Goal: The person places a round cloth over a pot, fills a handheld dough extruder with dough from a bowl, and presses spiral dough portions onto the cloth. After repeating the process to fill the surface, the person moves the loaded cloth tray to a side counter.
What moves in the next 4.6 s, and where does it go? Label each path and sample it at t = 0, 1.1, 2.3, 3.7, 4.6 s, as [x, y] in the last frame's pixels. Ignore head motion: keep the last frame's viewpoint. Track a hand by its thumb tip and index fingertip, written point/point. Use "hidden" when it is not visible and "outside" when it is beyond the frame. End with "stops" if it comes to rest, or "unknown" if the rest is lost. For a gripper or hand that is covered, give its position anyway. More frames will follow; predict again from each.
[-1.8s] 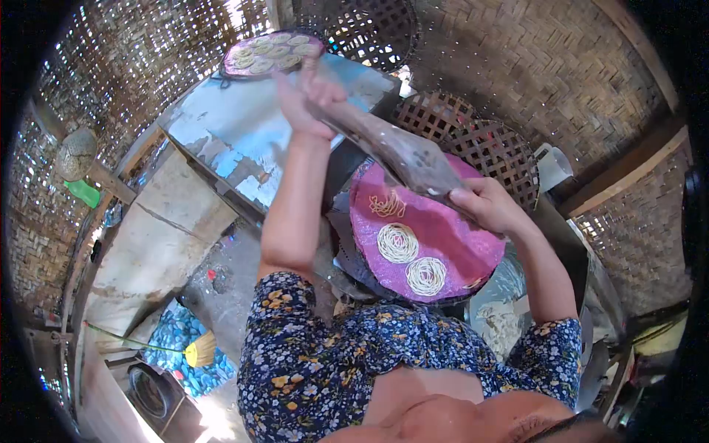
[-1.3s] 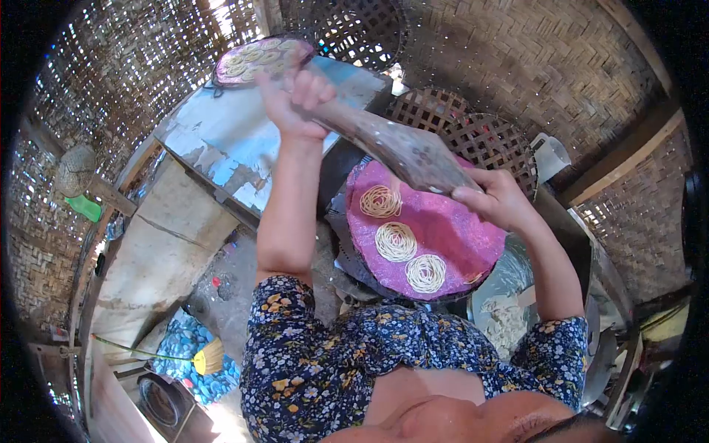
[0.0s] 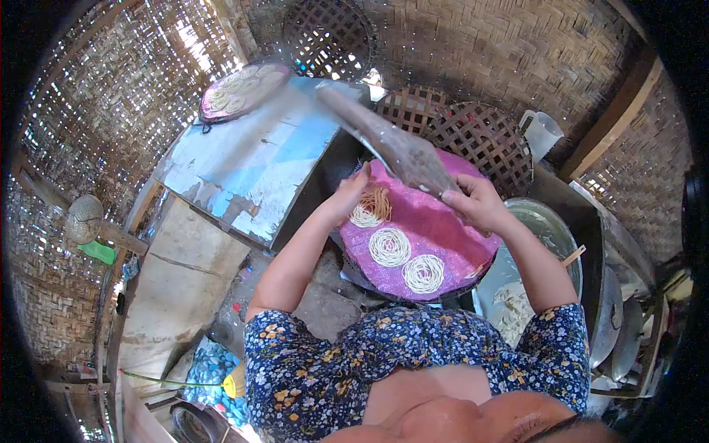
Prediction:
wooden extruder handle with white plunger: [404, 153] [551, 161] [578, 292] [478, 251] [478, 234]
dark extruder handle with dough barrel: [390, 164] [507, 162] [518, 252] [420, 190] [423, 182]
dough knife with brown handle: hidden hidden [562, 324] [520, 320] [534, 310]
left hand: [370, 170]/[375, 177] [494, 183]/[488, 169] [501, 253]/[508, 244] [437, 220]/[441, 184] [453, 201]/[467, 179]
right hand: [444, 198]/[446, 196] [537, 177]/[565, 148] [606, 268]/[620, 268] [515, 308]/[516, 305] [548, 324]/[551, 317]

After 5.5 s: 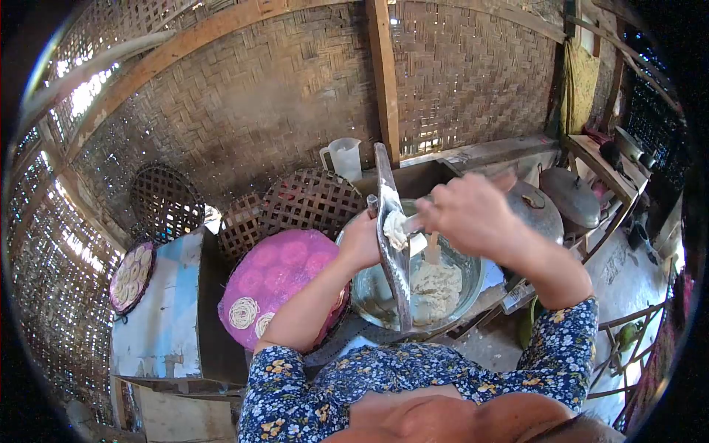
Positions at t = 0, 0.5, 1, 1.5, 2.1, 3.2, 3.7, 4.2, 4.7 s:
wooden extruder handle with white plunger: [418, 245] [396, 252] [413, 248] [419, 257] [413, 265] [377, 245] [372, 262] [338, 233] [295, 235]
dark extruder handle with dough barrel: [392, 233] [360, 216] [381, 215] [393, 218] [388, 221] [302, 193] [287, 232] [302, 265] [307, 257]
dough knife with brown handle: [438, 216] [434, 188] [435, 215] [437, 213] [443, 221] [476, 279] [469, 278] stops
left hand: [402, 235]/[393, 218] [369, 217]/[371, 205] [387, 219]/[387, 208] [394, 219]/[394, 210] [400, 224]/[402, 208] [324, 209]/[333, 176] [313, 229]/[318, 184] [320, 282]/[320, 252] [321, 272]/[315, 250]
right hand: [440, 223]/[431, 204] [463, 218]/[466, 208] [456, 238]/[463, 232] [451, 233]/[460, 226] [463, 241]/[469, 234] [470, 281]/[474, 277] [429, 255]/[363, 268] [347, 282]/[337, 208] [320, 295]/[302, 235]

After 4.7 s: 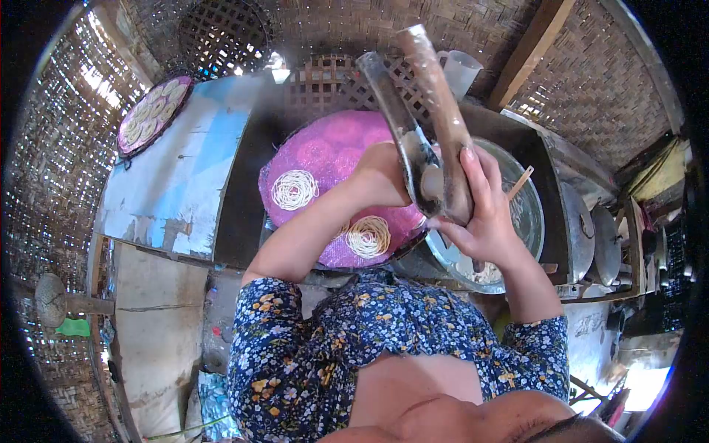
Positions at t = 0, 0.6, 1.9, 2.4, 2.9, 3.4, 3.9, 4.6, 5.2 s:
wooden extruder handle with white plunger: [449, 138] [456, 155] [430, 152] [464, 169] [467, 154] [485, 133] [385, 142] [378, 150] [394, 157]
dark extruder handle with dough barrel: [415, 161] [424, 181] [396, 157] [431, 163] [438, 149] [459, 139] [373, 170] [354, 165] [366, 168]
left hand: [425, 187]/[429, 158] [328, 60]/[370, 33] [261, 58]/[321, 18] [365, 67]/[420, 66] [433, 153]/[441, 175] [386, 175]/[382, 138] [251, 86]/[288, 56] [220, 92]/[257, 55] [223, 92]/[269, 54]
right hand: [437, 223]/[466, 147] [512, 215]/[460, 213] [491, 230]/[470, 195] [511, 244]/[493, 210] [507, 222]/[493, 196] [515, 199]/[495, 189] [430, 159]/[424, 196] [440, 176]/[446, 198] [449, 191]/[442, 188]

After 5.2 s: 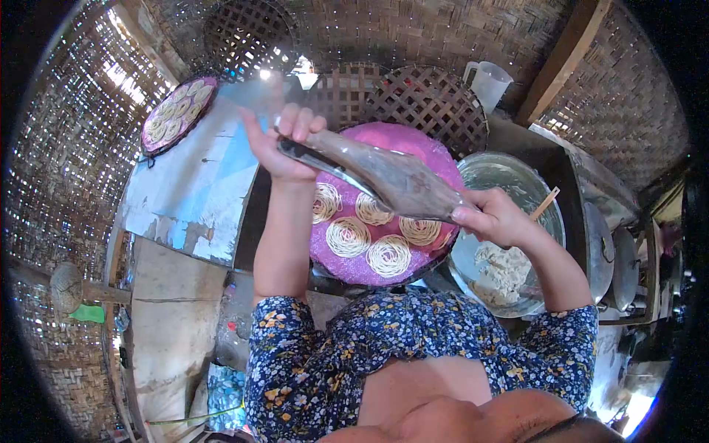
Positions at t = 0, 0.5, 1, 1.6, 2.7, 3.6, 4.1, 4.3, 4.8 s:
wooden extruder handle with white plunger: [399, 181] [411, 172] [433, 145] [455, 139] [578, 275] [470, 211] [442, 239] [446, 240] [471, 210]
dark extruder handle with dough barrel: [371, 190] [381, 176] [409, 149] [435, 155] [509, 230] [375, 156] [341, 183] [352, 185] [418, 158]
dough knife with brown handle: [538, 287] [538, 287] [538, 287] [538, 287] hidden [531, 283] [521, 289] [518, 289] [564, 257]
left hand: [236, 112]/[278, 75] [393, 142]/[406, 151] [386, 175]/[382, 167] [454, 171]/[438, 154] [490, 239]/[492, 228] [412, 176]/[409, 131] [360, 218]/[384, 159] [379, 216]/[395, 160] [446, 166]/[450, 143]
right hand: [452, 215]/[449, 209] [460, 213]/[468, 214] [472, 194]/[471, 194] [484, 192]/[471, 201] [595, 249]/[612, 239] [530, 285]/[535, 284] [512, 284]/[515, 283] [504, 286]/[511, 286] [572, 285]/[573, 274]

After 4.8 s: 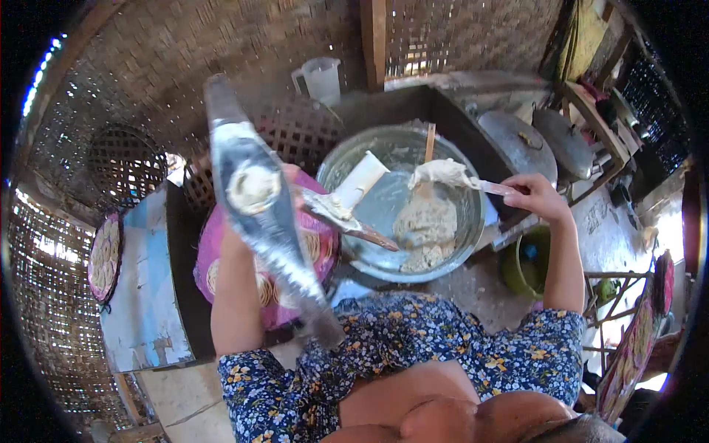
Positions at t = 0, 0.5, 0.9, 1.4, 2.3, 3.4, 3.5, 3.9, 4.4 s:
wooden extruder handle with white plunger: [336, 210] [408, 189] [419, 194] [398, 191] [413, 195] [312, 177] [312, 183] [361, 250] [307, 174]
dark extruder handle with dough barrel: [257, 199] [370, 167] [384, 166] [362, 160] [370, 153] [194, 175] [188, 181] [207, 210] [257, 229]
dough knife with brown handle: [479, 184] [470, 157] [475, 150] [482, 145] [407, 135] [470, 219] [471, 218] [477, 226] [477, 226]
left hand: [282, 191]/[281, 166] [386, 173]/[375, 144] [401, 171]/[387, 145] [375, 162]/[362, 146] [364, 138]/[367, 125] [229, 165]/[226, 134] [221, 176]/[219, 141] [254, 246]/[251, 153] [282, 246]/[275, 215]
right hand: [506, 202]/[502, 191] [511, 173]/[502, 149] [456, 168]/[449, 139] [515, 152]/[519, 139] [445, 161]/[457, 150] [463, 220]/[471, 216] [455, 219]/[462, 213] [413, 210]/[343, 255] [333, 251]/[311, 151]

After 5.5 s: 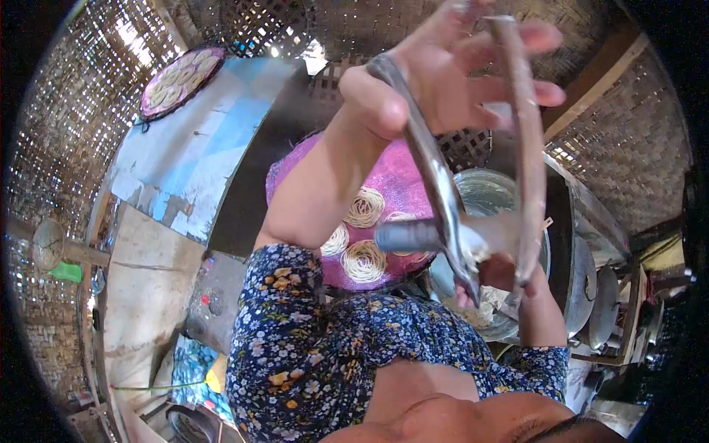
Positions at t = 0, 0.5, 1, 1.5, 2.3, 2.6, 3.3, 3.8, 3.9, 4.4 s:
wooden extruder handle with white plunger: [526, 183] [462, 156] [470, 155] [487, 167] [482, 193] [471, 195] [511, 165] [272, 206] [218, 246] [175, 292]
dark extruder handle with dough barrel: [443, 216] [434, 174] [443, 171] [455, 168] [451, 186] [442, 188] [483, 154] [286, 229] [260, 257] [217, 282]
round tray with pink cloth: [354, 207] [354, 207] [354, 207] [354, 207] [354, 207] [354, 207] [354, 207] [354, 207] [369, 203] [379, 209]
left hand: [423, 123]/[506, 0] [361, 55]/[390, 65] [350, 49]/[374, 66] [346, 46]/[371, 61] [439, 104]/[466, 137] [452, 161]/[456, 178] [416, 187]/[415, 152] [298, 183]/[295, 164] [258, 209]/[252, 188] [233, 240]/[219, 224]
right hand: [533, 287]/[461, 253] [498, 211]/[466, 210] [502, 229]/[483, 203] [512, 246]/[503, 203] [507, 268]/[498, 222] [503, 266]/[497, 217] [517, 245]/[506, 212] [466, 158]/[460, 155] [457, 171]/[451, 175] [460, 206]/[456, 208]

